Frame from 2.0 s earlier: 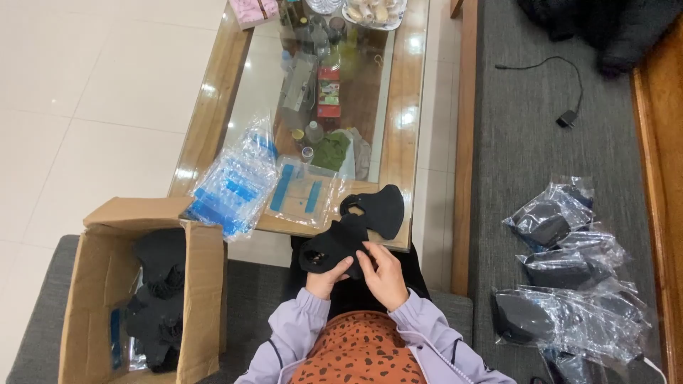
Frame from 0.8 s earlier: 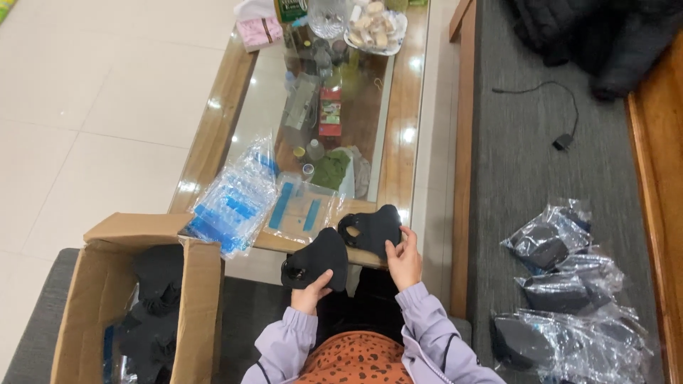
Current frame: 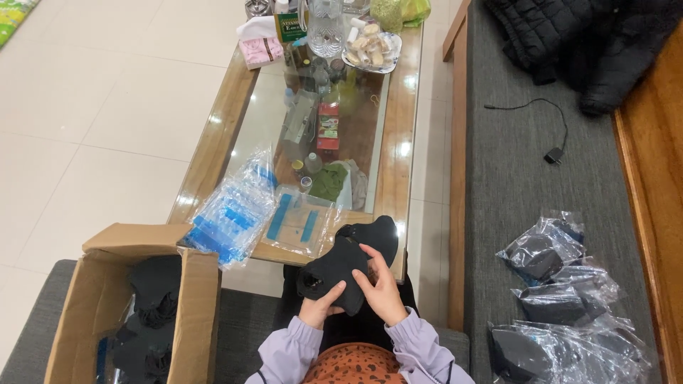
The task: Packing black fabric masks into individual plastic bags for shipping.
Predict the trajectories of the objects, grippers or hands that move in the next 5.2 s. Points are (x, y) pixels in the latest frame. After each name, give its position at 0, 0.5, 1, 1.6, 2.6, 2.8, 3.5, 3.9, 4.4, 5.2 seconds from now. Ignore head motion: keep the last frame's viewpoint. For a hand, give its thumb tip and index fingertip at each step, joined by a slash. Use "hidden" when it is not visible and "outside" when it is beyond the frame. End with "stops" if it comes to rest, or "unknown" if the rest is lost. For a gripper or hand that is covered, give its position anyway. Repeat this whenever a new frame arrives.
stack of black fabric masks: (335, 273) (338, 283) (335, 282) (327, 277) (313, 270) (315, 271) (333, 272) (338, 277) (340, 286) (319, 278)
black fabric mask: hidden hidden hidden (338, 263) (372, 238) stops
left hand: (343, 284)/(338, 268) (347, 293)/(341, 280) (343, 289)/(338, 279) (343, 287)/(336, 273) (327, 274)/(311, 271) (325, 279)/(308, 266) (341, 282)/(334, 269) (346, 289)/(342, 277) (349, 294)/(344, 286) (339, 282)/(332, 272)
right hand: (355, 270)/(359, 245) (358, 263)/(357, 249) (355, 270)/(356, 264) (357, 274)/(357, 268) (390, 253)/(398, 247) (384, 256)/(391, 244) (359, 262)/(361, 243) (354, 270)/(356, 246) (361, 265)/(361, 262) (349, 283)/(347, 274)

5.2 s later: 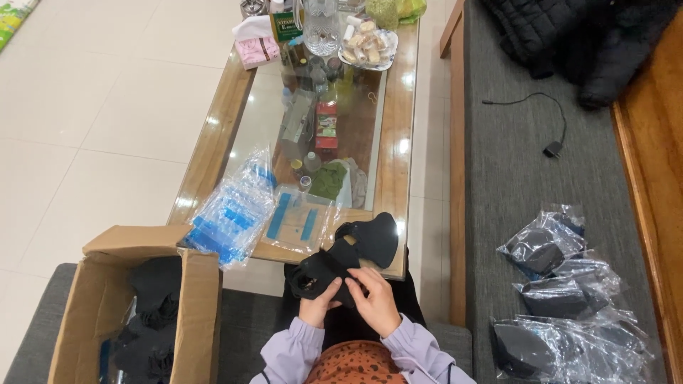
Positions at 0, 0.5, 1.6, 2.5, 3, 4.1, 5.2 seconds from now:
stack of black fabric masks: (319, 276) (305, 270) (318, 273) (337, 276) (343, 285) (321, 278) (303, 270)
black fabric mask: (338, 259) (358, 244) (371, 239) (373, 235) (373, 235) (373, 235) hidden
black fabric mask: hidden hidden hidden hidden hidden (338, 261) (360, 238)
left hand: (339, 280)/(332, 270) (319, 275)/(305, 271) (332, 277)/(318, 274) (347, 290)/(340, 274) (352, 294)/(346, 278) (339, 283)/(337, 276) (315, 276)/(306, 275)
right hand: (349, 280)/(347, 272) (371, 259)/(373, 261) (387, 253)/(393, 238) (359, 269)/(361, 244) (362, 263)/(359, 248) (349, 279)/(348, 272) (378, 254)/(380, 252)

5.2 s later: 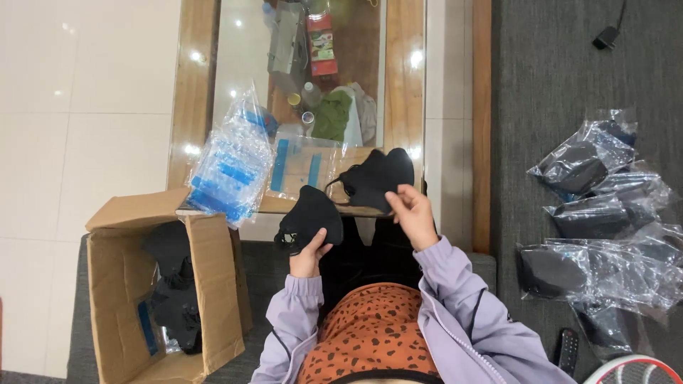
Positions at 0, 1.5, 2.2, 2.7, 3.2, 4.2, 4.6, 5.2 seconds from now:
stack of black fabric masks: (313, 220) (329, 218) (345, 222) (351, 229) (351, 233) (328, 223) (329, 228) (316, 213)
black fabric mask: hidden hidden hidden hidden hidden (340, 209) (345, 210) (380, 175)
left hand: (325, 225)/(317, 223) (342, 229)/(328, 216) (356, 234)/(347, 215) (363, 238)/(354, 222) (362, 239)/(356, 224) (350, 229)/(343, 219) (355, 231)/(345, 224) (332, 221)/(322, 220)
right hand: (390, 195)/(392, 192) (390, 197)/(391, 177) (365, 214)/(364, 192) (369, 207)/(366, 189) (366, 212)/(370, 211) (360, 225)/(360, 216) (365, 220)/(361, 214) (397, 194)/(400, 187)

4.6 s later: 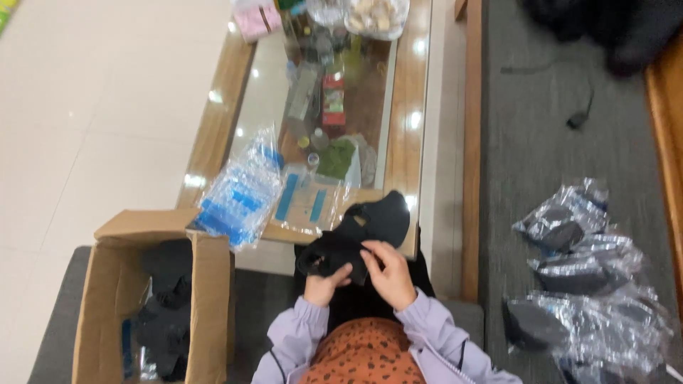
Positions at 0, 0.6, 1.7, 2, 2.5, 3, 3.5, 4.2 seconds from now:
stack of black fabric masks: (329, 258) (317, 244) (337, 249) (344, 249) (353, 265) (348, 267) (332, 257) (333, 254)
black fabric mask: (347, 240) (380, 213) stops
left hand: (352, 264)/(342, 257) (332, 252)/(321, 252) (348, 264)/(339, 248) (355, 262)/(350, 249) (364, 275)/(359, 256) (363, 276)/(360, 260) (353, 264)/(347, 254) (354, 267)/(347, 254)
right hand: (364, 252)/(360, 246) (393, 234)/(397, 227) (387, 233)/(385, 226) (362, 249)/(364, 226) (363, 244)/(360, 232) (364, 246)/(368, 243) (358, 254)/(359, 246) (363, 252)/(363, 248)

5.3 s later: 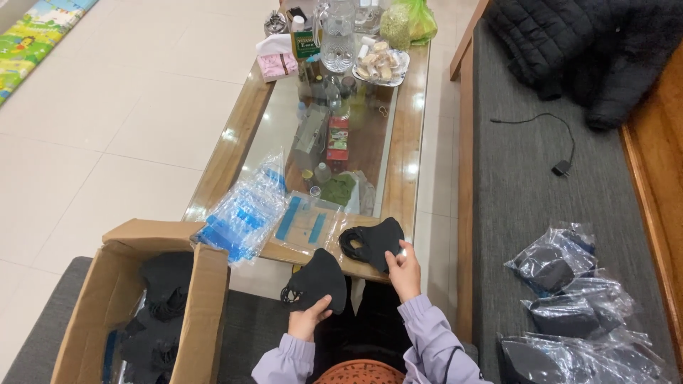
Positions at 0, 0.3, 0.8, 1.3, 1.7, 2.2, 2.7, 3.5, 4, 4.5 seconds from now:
stack of black fabric masks: (319, 282) (327, 295) (336, 295) (341, 289) (342, 293) (338, 297) (325, 287) (326, 286) stops
black fabric mask: hidden hidden hidden hidden hidden hidden (338, 279) (350, 276) (377, 245) (375, 249)
left hand: (329, 298)/(317, 286) (338, 312)/(328, 296) (346, 312)/(341, 298) (352, 301)/(350, 287) (352, 305)/(347, 286) (351, 306)/(347, 286) (340, 295)/(339, 289) (339, 298)/(334, 288) (336, 297)/(329, 284) (337, 293)/(334, 282)
right hand: (389, 253)/(397, 243) (389, 252)/(398, 239) (389, 252)/(402, 237) (363, 286)/(369, 264) (359, 284)/(361, 261) (356, 284)/(351, 274) (347, 300)/(346, 292) (370, 279)/(371, 270) (394, 260)/(399, 255) (388, 268)/(393, 254)

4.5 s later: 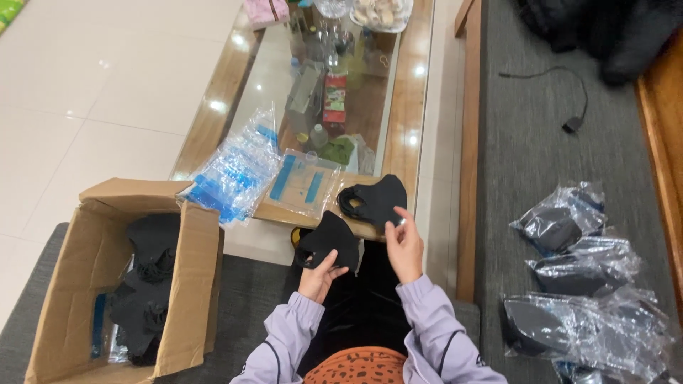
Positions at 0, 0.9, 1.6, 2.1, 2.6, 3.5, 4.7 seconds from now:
black fabric mask: hidden hidden hidden (337, 227) (336, 226) (379, 193) (375, 201)
left hand: (337, 252)/(334, 241) (346, 252)/(343, 241) (345, 250)/(348, 243) (341, 245)/(341, 239) (340, 247)/(341, 237) (337, 246)/(315, 243) (339, 244)/(323, 241)
right hand: (390, 225)/(397, 211) (354, 231)/(355, 209) (346, 237)/(349, 231) (348, 246)/(345, 238) (349, 246)/(345, 238) (395, 209)/(395, 206) (391, 214)/(400, 193)

